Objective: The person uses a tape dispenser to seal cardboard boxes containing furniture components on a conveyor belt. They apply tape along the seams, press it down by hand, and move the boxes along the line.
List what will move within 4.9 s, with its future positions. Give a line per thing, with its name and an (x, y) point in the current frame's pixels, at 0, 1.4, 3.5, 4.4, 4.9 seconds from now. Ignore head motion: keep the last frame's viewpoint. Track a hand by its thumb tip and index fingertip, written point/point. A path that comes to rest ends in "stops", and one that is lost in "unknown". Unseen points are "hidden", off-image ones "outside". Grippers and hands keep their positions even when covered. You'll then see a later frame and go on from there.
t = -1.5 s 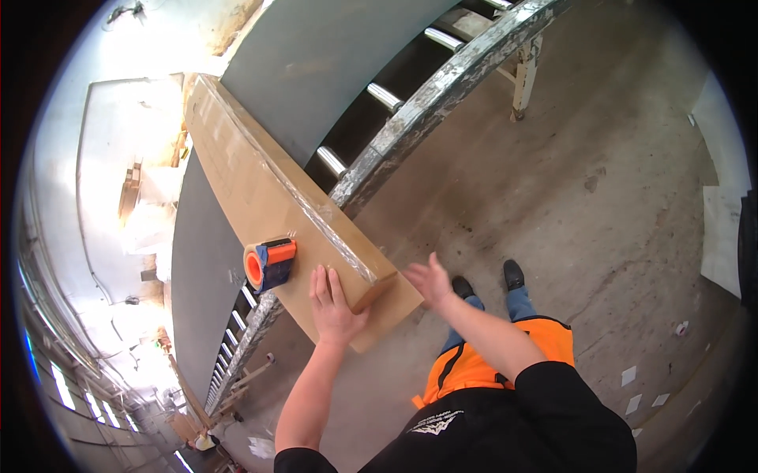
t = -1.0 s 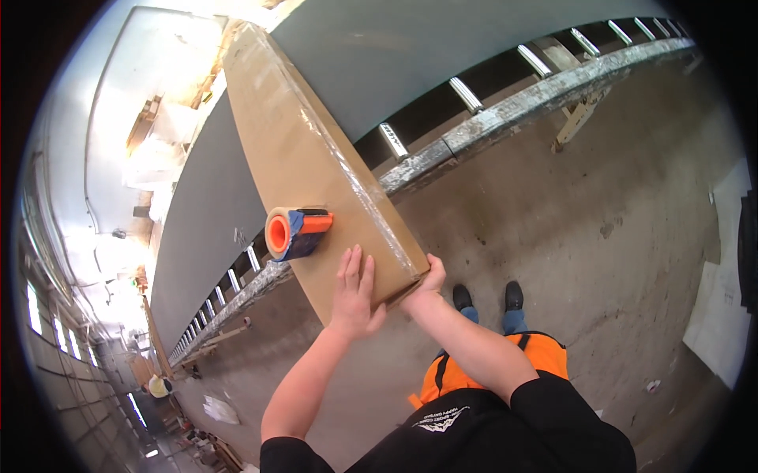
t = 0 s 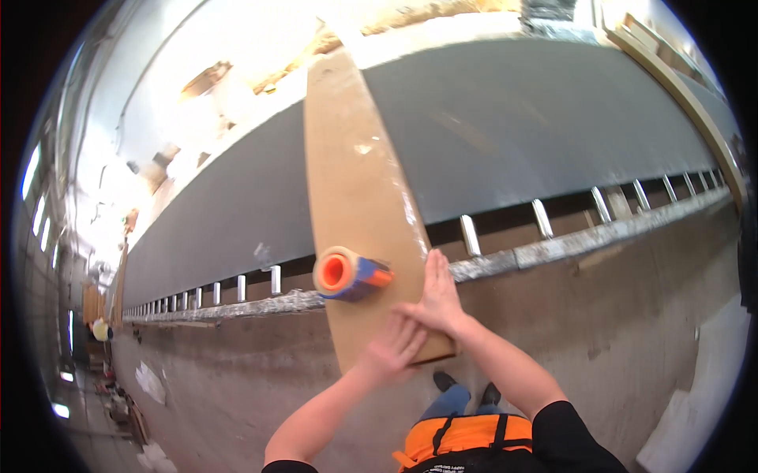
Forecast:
long taped cardboard box: (361, 201) (337, 184) (329, 188) (293, 232) (294, 258)
blue and orange tape dispenser: (349, 274) (349, 274) (342, 248) (421, 367) (372, 350)
left hand: (411, 369)/(420, 336) (412, 371)/(419, 344) (427, 349)/(439, 333) (371, 357)/(374, 329) (365, 367)/(336, 318)
right hand: (394, 309)/(434, 254) (374, 135)/(373, 133) (318, 270)/(356, 249) (403, 388)/(422, 338) (351, 369)/(358, 340)

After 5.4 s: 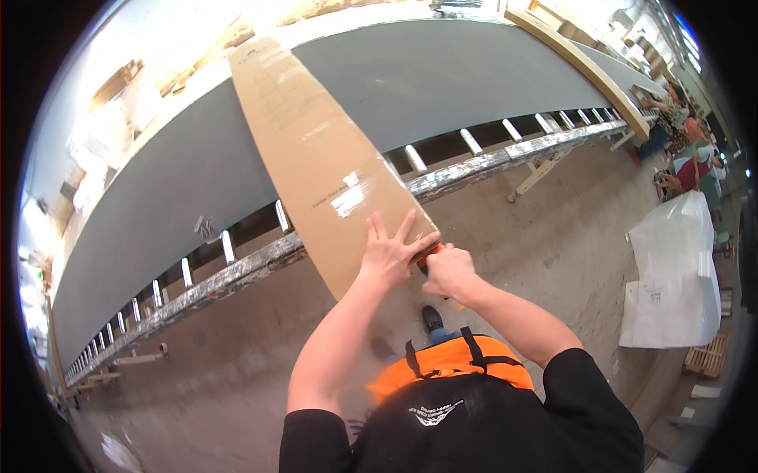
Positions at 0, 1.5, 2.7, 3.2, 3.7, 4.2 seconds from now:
long taped cardboard box: (320, 160) (275, 154) (247, 184) (260, 195) (263, 187) (273, 200)
blue and orange tape dispenser: (431, 259) (411, 289) (289, 285) (327, 331) (344, 331) (415, 246)
left hand: (410, 263)/(437, 229) (363, 294)/(346, 244) (317, 311)/(276, 263) (317, 310)/(277, 263) (310, 317)/(285, 266) (292, 325)/(273, 283)
right hand: (440, 287)/(438, 275) (418, 310)/(430, 291) (287, 279)/(282, 254) (328, 335)/(338, 322) (351, 346)/(352, 328) (426, 251)/(407, 226)

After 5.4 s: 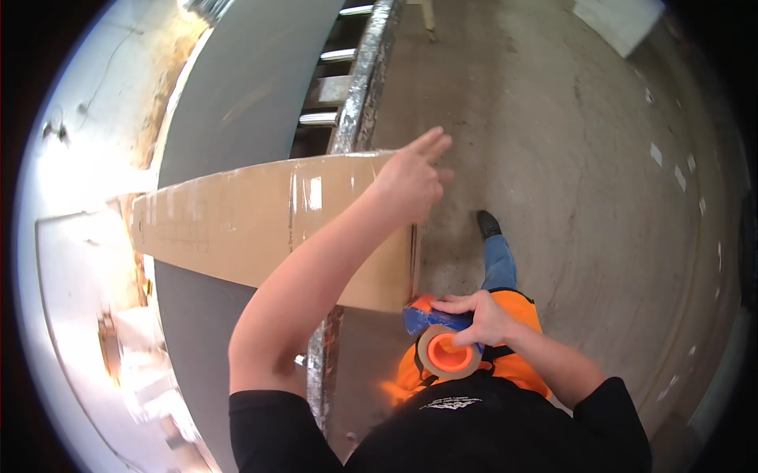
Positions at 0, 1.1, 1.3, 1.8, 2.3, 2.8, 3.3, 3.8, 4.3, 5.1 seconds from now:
long taped cardboard box: (275, 222) (287, 276) (288, 285) (284, 282) (249, 274) (259, 301) (263, 311) (255, 305) (222, 390) (236, 346)
blue and orange tape dispenser: (443, 339) (437, 351) (423, 331) (347, 372) (573, 327) (495, 283) (403, 270) (417, 377) (441, 292) (382, 286)
left hand: (421, 203)/(415, 198) (384, 326)/(392, 282) (399, 347)/(392, 284) (378, 339)/(400, 317) (413, 230)/(393, 220) (406, 305)/(384, 285) (360, 313)/(326, 296) (396, 311)/(394, 319) (424, 315)/(409, 306) (415, 271)/(411, 269)
right hand: (455, 335)/(433, 297) (443, 354)/(435, 323) (439, 340)/(425, 304) (368, 382)/(355, 370) (565, 343)/(578, 313) (506, 293)/(496, 259) (419, 266)/(380, 260) (440, 370)/(423, 373) (486, 284)/(436, 275) (361, 275)/(310, 267)

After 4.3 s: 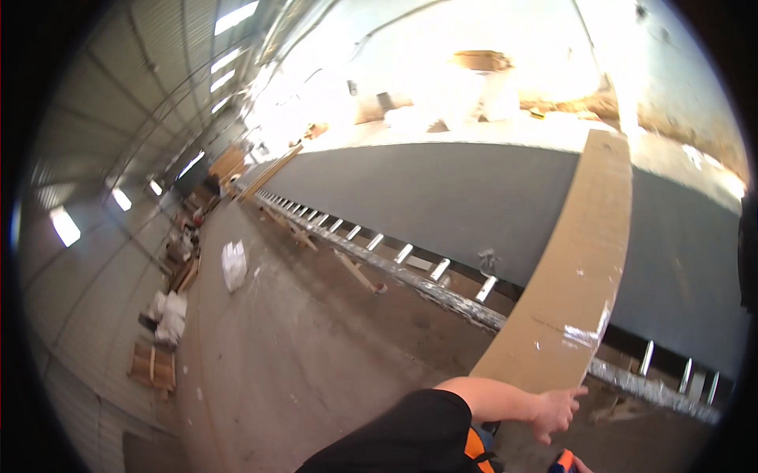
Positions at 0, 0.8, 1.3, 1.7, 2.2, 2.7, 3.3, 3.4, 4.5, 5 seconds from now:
long taped cardboard box: (574, 278) (566, 270) (556, 269) (563, 275) (606, 273) (619, 243) (619, 243) (619, 243) hidden hidden
blue and orange tape dispenser: (565, 462) (591, 424) (606, 398) (594, 427) (605, 443) (600, 424) (598, 427) (598, 426) hidden hidden
left hand: (544, 442)/(551, 430) (561, 432)/(564, 429) (535, 436)/(543, 427) (520, 427)/(526, 423) (525, 415)/(519, 412) (532, 392)/(528, 392) (526, 385)/(521, 382) (525, 383)/(520, 381) unknown
right hand: outside/(574, 459) (615, 419)/(627, 378) (609, 426)/(614, 393) (599, 442)/(609, 395) (605, 456)/(621, 421) (601, 436)/(621, 413) (600, 438)/(616, 420) (602, 436)/(616, 420) unknown

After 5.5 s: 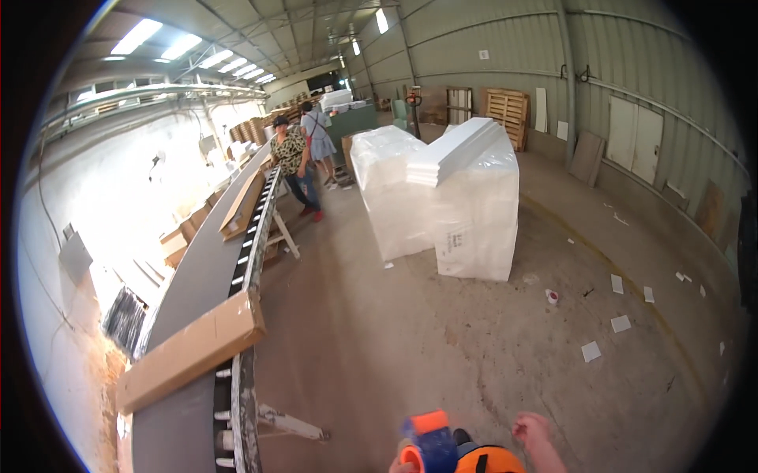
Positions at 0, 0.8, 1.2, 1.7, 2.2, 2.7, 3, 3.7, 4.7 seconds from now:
blue and orange tape dispenser: (428, 445) (383, 273) (392, 228) (428, 160) (443, 158) (442, 159) (437, 155) (346, 182) (321, 169)
long white foam sheets: (455, 143) (455, 143) (455, 143) (455, 143) (446, 144) (442, 134) (439, 126) (394, 110) (341, 120)
left hand: (422, 462)/(427, 450) (384, 287)/(386, 278) (382, 237)/(386, 233) (421, 166)/(425, 168) (433, 161)/(433, 167) (432, 160)/(433, 165) (425, 158)/(428, 157) (339, 185)/(345, 184) (315, 170)/(319, 170)
right hand: (519, 421)/(518, 415) (467, 243)/(467, 241) (481, 192)/(485, 193) (473, 178)/(479, 184) (460, 175)/(465, 176) (456, 168)/(466, 167) (453, 159)/(465, 152) (388, 149)/(403, 142) (340, 144)/(348, 137)

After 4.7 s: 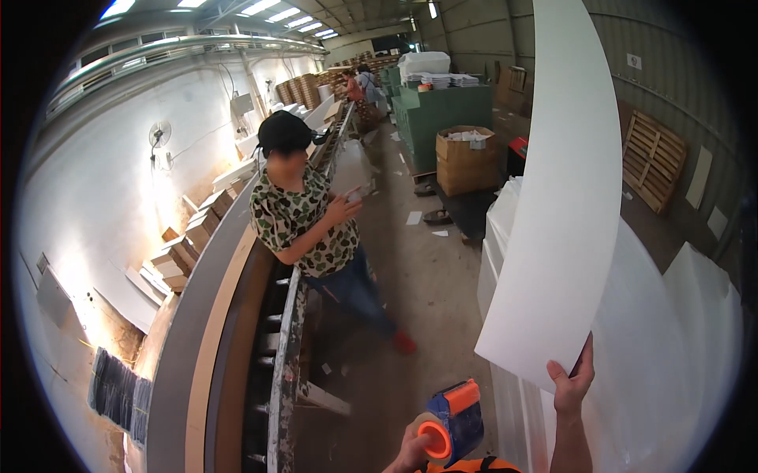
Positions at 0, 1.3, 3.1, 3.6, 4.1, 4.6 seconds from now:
blue and orange tape dispenser: (450, 425) (424, 156) (311, 170) (323, 165) (326, 164) (348, 170)
long white foam sheets: (566, 207) (425, 103) (290, 139) (285, 154) (282, 160) (282, 160)
left hand: (429, 436)/(440, 421) (420, 161)/(422, 159) (318, 168)/(312, 172) (327, 162)/(323, 167) (330, 161)/(326, 166) (353, 167)/(350, 172)
right hand: (556, 362)/(584, 322) (453, 160)/(458, 149) (289, 164)/(293, 160) (277, 187)/(278, 185) (280, 189)/(279, 191) (308, 185)/(303, 188)

